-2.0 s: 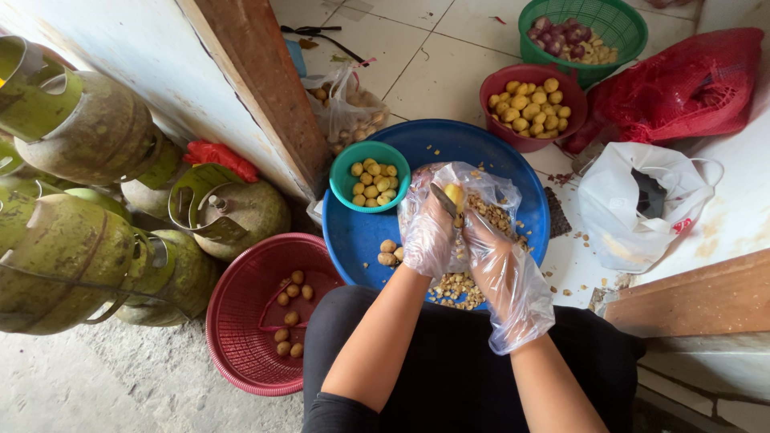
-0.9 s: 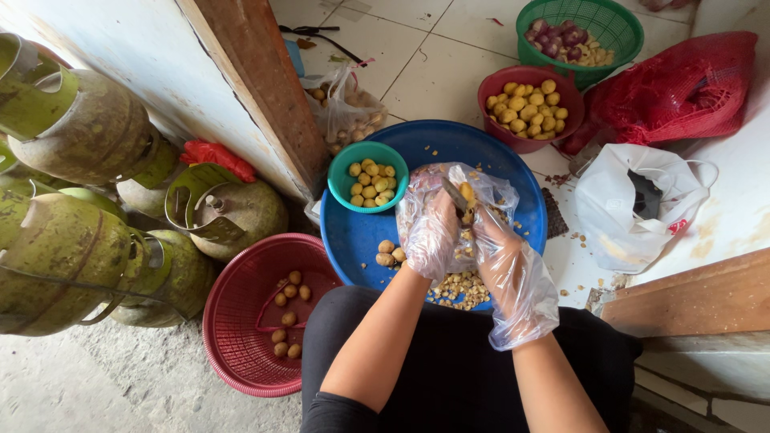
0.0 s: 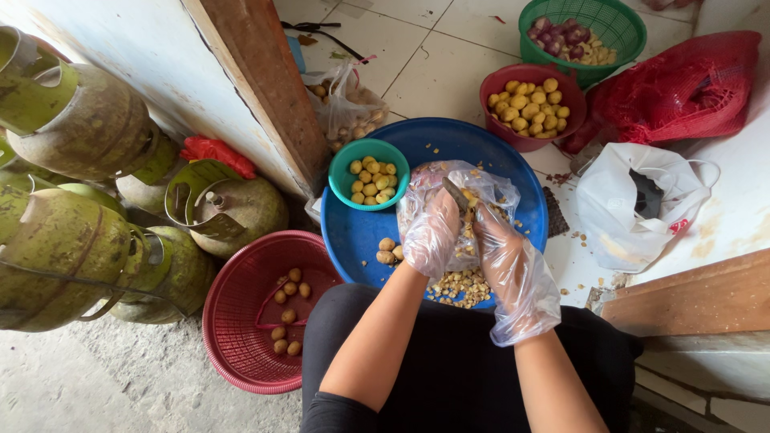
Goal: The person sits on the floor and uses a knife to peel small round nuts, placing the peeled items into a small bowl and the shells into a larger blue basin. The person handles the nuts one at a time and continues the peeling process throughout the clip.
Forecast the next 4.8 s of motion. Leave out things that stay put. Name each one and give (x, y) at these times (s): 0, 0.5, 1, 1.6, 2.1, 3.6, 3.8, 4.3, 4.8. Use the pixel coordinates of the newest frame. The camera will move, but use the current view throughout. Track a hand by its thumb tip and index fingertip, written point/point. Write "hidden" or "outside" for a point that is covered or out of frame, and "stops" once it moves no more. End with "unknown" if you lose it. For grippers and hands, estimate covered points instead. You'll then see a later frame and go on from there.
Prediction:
small knife with brown handle: (457, 196) (473, 197) (448, 203) (466, 195) (451, 204) (437, 205) (438, 204) (455, 193) (478, 194)
small yellow peeled potato: (467, 197) (469, 207) (456, 200) (465, 208) (459, 203) (446, 197) (448, 199) (461, 198) (466, 202)
left hand: (453, 208)/(461, 192) (463, 198)/(469, 200) (440, 180)/(459, 199) (457, 181)/(469, 206) (446, 182)/(460, 206) (433, 185)/(451, 192) (440, 187)/(449, 193) (450, 184)/(462, 194) (459, 175)/(480, 203)
right hand: (474, 229)/(479, 204) (484, 223)/(479, 210) (468, 238)/(470, 216) (477, 224)/(476, 210) (470, 239)/(474, 217) (460, 237)/(462, 212) (461, 234)/(462, 210) (472, 227)/(472, 204) (489, 220)/(491, 199)

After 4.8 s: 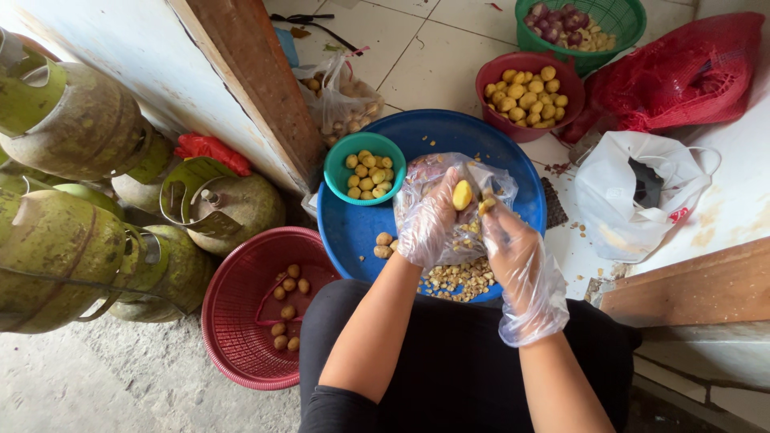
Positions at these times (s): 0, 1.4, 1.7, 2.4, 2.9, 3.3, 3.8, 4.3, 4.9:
small knife with brown handle: (473, 186) (479, 185) (454, 193) (440, 200) (440, 200) (442, 198) (472, 187) (455, 192) (450, 190)
small yellow peeled potato: (462, 195) (469, 192) (461, 192) (451, 192) (451, 191) (454, 191) (471, 209) (461, 199) (459, 192)
left hand: (455, 168)/(476, 196) (453, 175)/(479, 194) (442, 174)/(463, 190) (431, 178)/(455, 186) (432, 179)/(456, 184) (435, 178)/(457, 185) (456, 182)/(468, 214) (463, 198)/(458, 182) (454, 184)/(456, 182)
right hand: (484, 213)/(486, 192) (487, 214)/(476, 206) (474, 227)/(477, 209) (464, 235)/(466, 207) (465, 234)/(466, 207) (467, 230)/(466, 208) (481, 215)/(476, 201) (475, 224)/(477, 211) (471, 225)/(473, 207)

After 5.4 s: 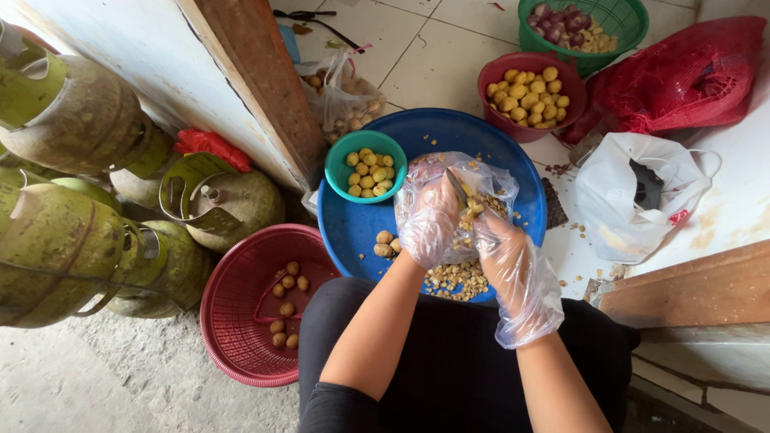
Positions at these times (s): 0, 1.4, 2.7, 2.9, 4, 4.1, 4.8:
small knife with brown handle: (458, 190) hidden hidden hidden (416, 202) (416, 200) (430, 209)
small round brown potato: hidden hidden (387, 194) (425, 183) hidden hidden (421, 217)
left hand: (455, 172)/(458, 177) (382, 247)/(388, 240) (377, 177)/(395, 190) (410, 164)/(431, 181) (424, 214)/(426, 192) (416, 213)/(418, 190) (402, 204)/(411, 209)
right hand: (475, 223)/(474, 209) (472, 233)/(474, 244) (472, 238)/(469, 251) (468, 228)/(463, 231) (439, 235)/(441, 218) (439, 232)/(443, 215) (455, 229)/(452, 214)

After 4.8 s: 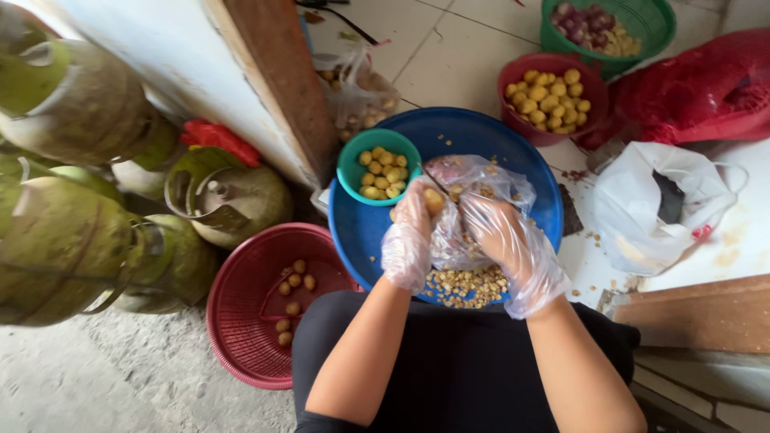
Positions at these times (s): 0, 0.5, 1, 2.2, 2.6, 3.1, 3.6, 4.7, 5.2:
small knife with brown handle: (443, 192) (444, 186) (446, 180) (523, 199) (545, 195) (543, 194) (549, 190) (501, 198) (514, 201)
small round brown potato: (433, 201) (432, 196) (446, 203) (454, 213) (492, 244) (502, 245) (515, 247) hidden hidden
left hand: (414, 186)/(423, 192) (418, 176)/(435, 186) (428, 182)/(448, 190) (435, 191)/(461, 214) (480, 220)/(495, 238) (490, 219)/(511, 240) (500, 227)/(511, 244) (492, 222)/(512, 232) (529, 230)/(538, 225)
right hand: (468, 214)/(465, 199) (458, 186)/(456, 213) (470, 204)/(466, 190) (538, 187)/(514, 168) (570, 181)/(551, 161) (563, 179)/(544, 162) (571, 174)/(551, 156) (512, 181)/(486, 191) (519, 182)/(499, 188)

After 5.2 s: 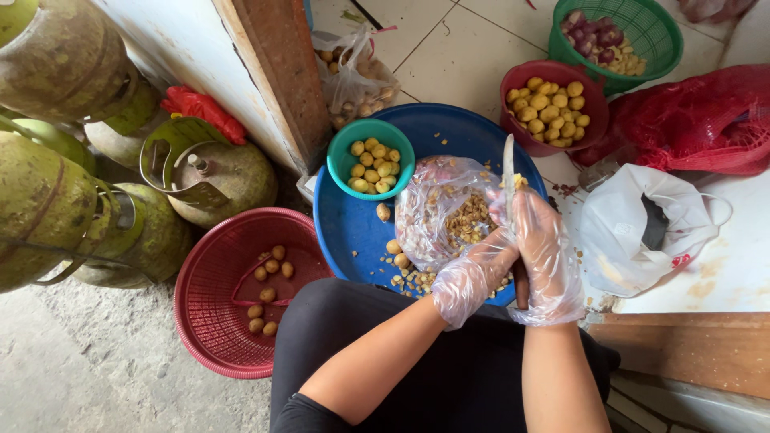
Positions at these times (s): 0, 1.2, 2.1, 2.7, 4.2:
small knife with brown handle: (510, 210) (471, 191) (467, 191) (465, 193) (499, 204)
left hand: (520, 241)/(528, 237) (481, 205)/(491, 215) (476, 202)/(484, 211) (474, 201)/(485, 212) (510, 232)/(509, 223)
right hand: (519, 192)/(496, 195) (508, 215)/(484, 196) (499, 209)/(480, 195) (512, 196)/(498, 180) (514, 197)/(478, 201)

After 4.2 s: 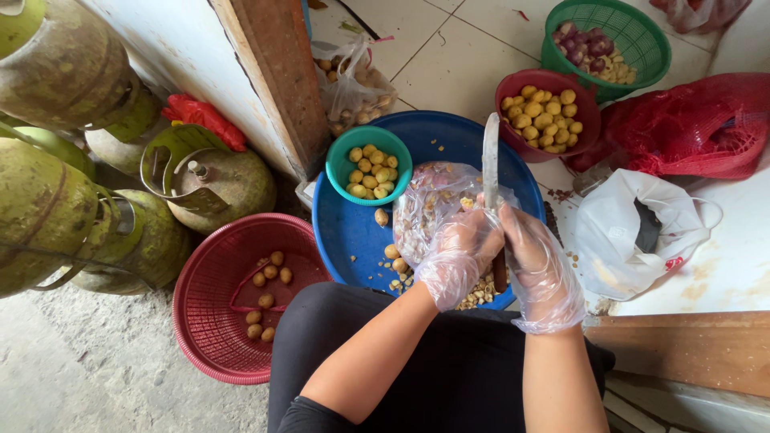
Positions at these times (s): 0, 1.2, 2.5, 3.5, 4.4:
small knife with brown handle: (492, 204) (495, 191) (472, 195) (444, 211) (443, 196)
left hand: (502, 231)/(502, 223) (451, 185)/(462, 191) (434, 179)/(460, 195) (453, 202)/(456, 214) (444, 227)/(448, 209)
right hand: (506, 197)/(472, 202) (511, 210)/(502, 195) (489, 222)/(485, 207) (467, 230)/(464, 206) (472, 231)/(471, 232)

